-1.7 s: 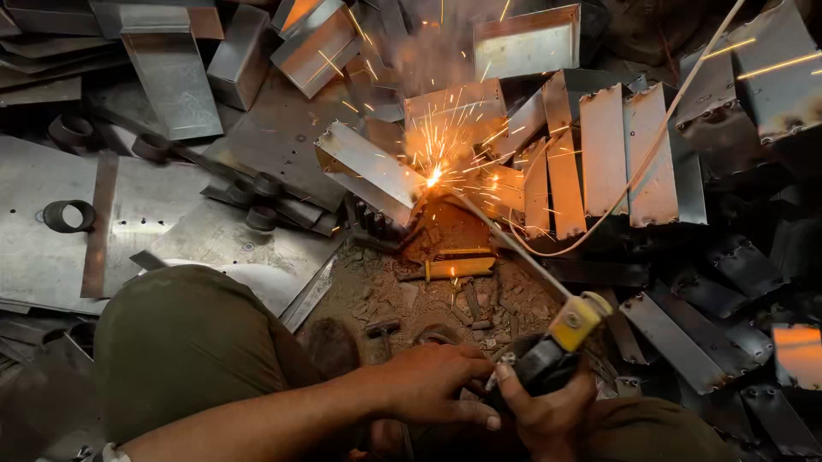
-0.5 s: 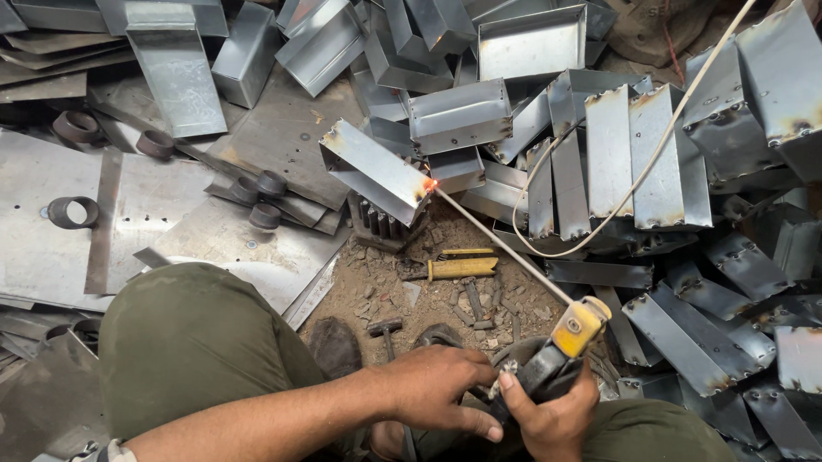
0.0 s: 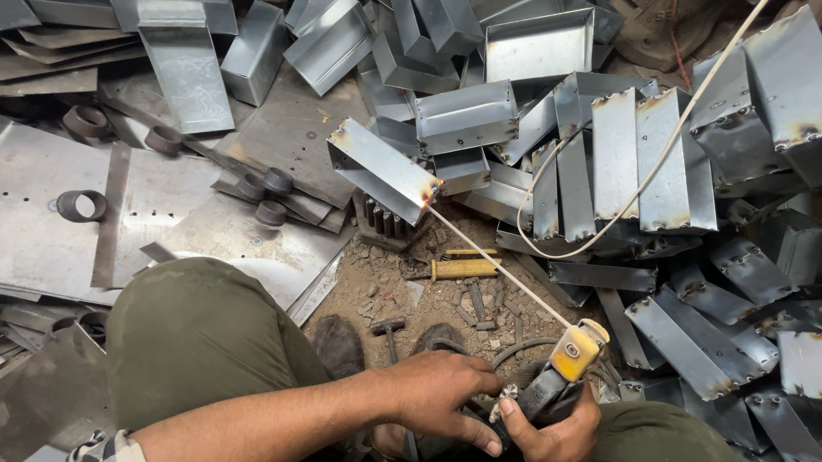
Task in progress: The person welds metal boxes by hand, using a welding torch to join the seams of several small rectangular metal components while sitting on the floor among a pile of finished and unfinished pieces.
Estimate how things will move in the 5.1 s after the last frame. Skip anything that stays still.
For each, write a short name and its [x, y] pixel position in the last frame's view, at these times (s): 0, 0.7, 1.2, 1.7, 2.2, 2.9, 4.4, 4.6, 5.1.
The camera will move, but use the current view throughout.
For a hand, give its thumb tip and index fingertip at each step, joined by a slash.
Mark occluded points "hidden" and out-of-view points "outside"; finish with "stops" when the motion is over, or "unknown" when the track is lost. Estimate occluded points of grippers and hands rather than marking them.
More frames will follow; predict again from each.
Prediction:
yellow and black welding electrode holder with rod: [565, 367] [590, 372] [595, 371] [579, 373] [575, 370] [585, 376] [615, 366] stops
rectangular metal box with welded seams: [384, 171] [384, 171] [384, 171] [384, 171] [384, 171] [384, 171] [384, 171] [384, 171] [404, 178]
left hand: [492, 456]/[499, 394] [493, 448]/[514, 386] [498, 447]/[512, 386] [490, 460]/[502, 399] [491, 460]/[497, 400] [489, 452]/[503, 400] [456, 410]/[448, 399] [427, 345]/[430, 343] [367, 168]/[379, 161]
right hand: [512, 404]/[537, 369] [525, 397]/[557, 367] [532, 397]/[564, 365] [525, 408]/[552, 372] [522, 407]/[550, 369] [523, 405]/[555, 373] [553, 389]/[582, 370] [558, 386]/[589, 365] [557, 383]/[599, 356]

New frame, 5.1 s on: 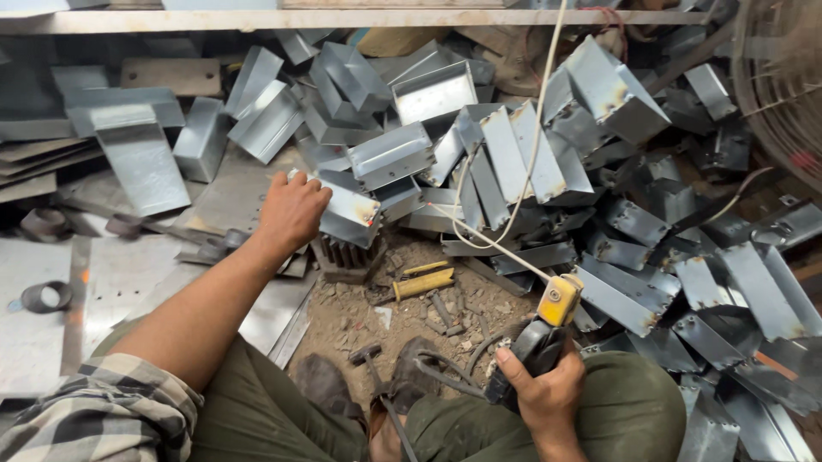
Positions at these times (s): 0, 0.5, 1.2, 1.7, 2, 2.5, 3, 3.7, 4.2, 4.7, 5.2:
yellow and black welding electrode holder with rod: [550, 321] [546, 327] [553, 345] [665, 419] [724, 451] outside outside [596, 360] [560, 346] [557, 334] [561, 329]
rectangular metal box with welded seams: [342, 210] [341, 206] [543, 282] [685, 428] [798, 456] outside outside hidden hidden hidden hidden
unwelded folded sheet metal box: [141, 162] [141, 162] [141, 162] [141, 162] [141, 162] [141, 162] [141, 162] [141, 162] [141, 162] [141, 162] [95, 179]
left hand: [309, 210]/[319, 202] [312, 198]/[308, 198] [483, 258]/[494, 247] [613, 392]/[615, 379] [689, 389]/[686, 389] [724, 401]/[728, 405] [606, 323]/[609, 318] [217, 285]/[217, 262] [270, 284]/[277, 256] [272, 280]/[278, 251] [161, 171]/[123, 164]
right hand: [502, 351]/[533, 321] [500, 358]/[523, 339] [548, 373]/[578, 331] [615, 416]/[653, 370] [681, 446]/[696, 401] [693, 459]/[726, 419] [680, 444]/[719, 413] [541, 394]/[564, 349] [516, 385]/[538, 346] [508, 369]/[531, 332] unknown

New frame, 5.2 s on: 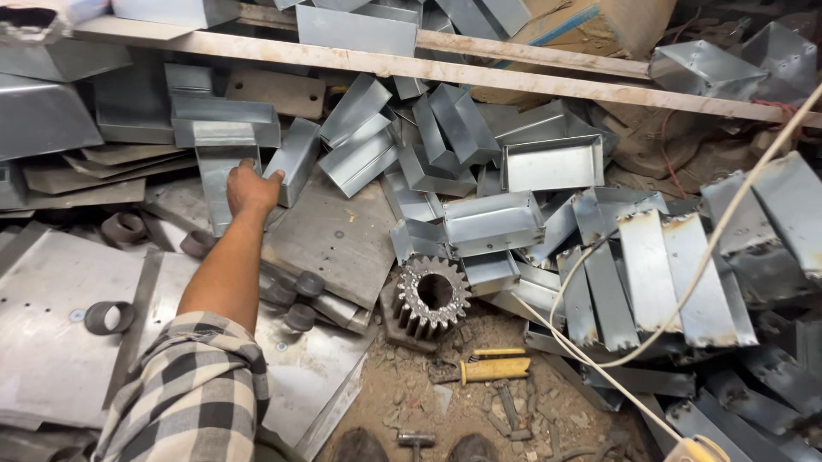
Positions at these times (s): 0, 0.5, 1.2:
unwelded folded sheet metal box: [231, 173] [253, 181] [448, 274]
left hand: [283, 172]/[252, 159] [265, 175]/[261, 171] [445, 287]/[451, 282]

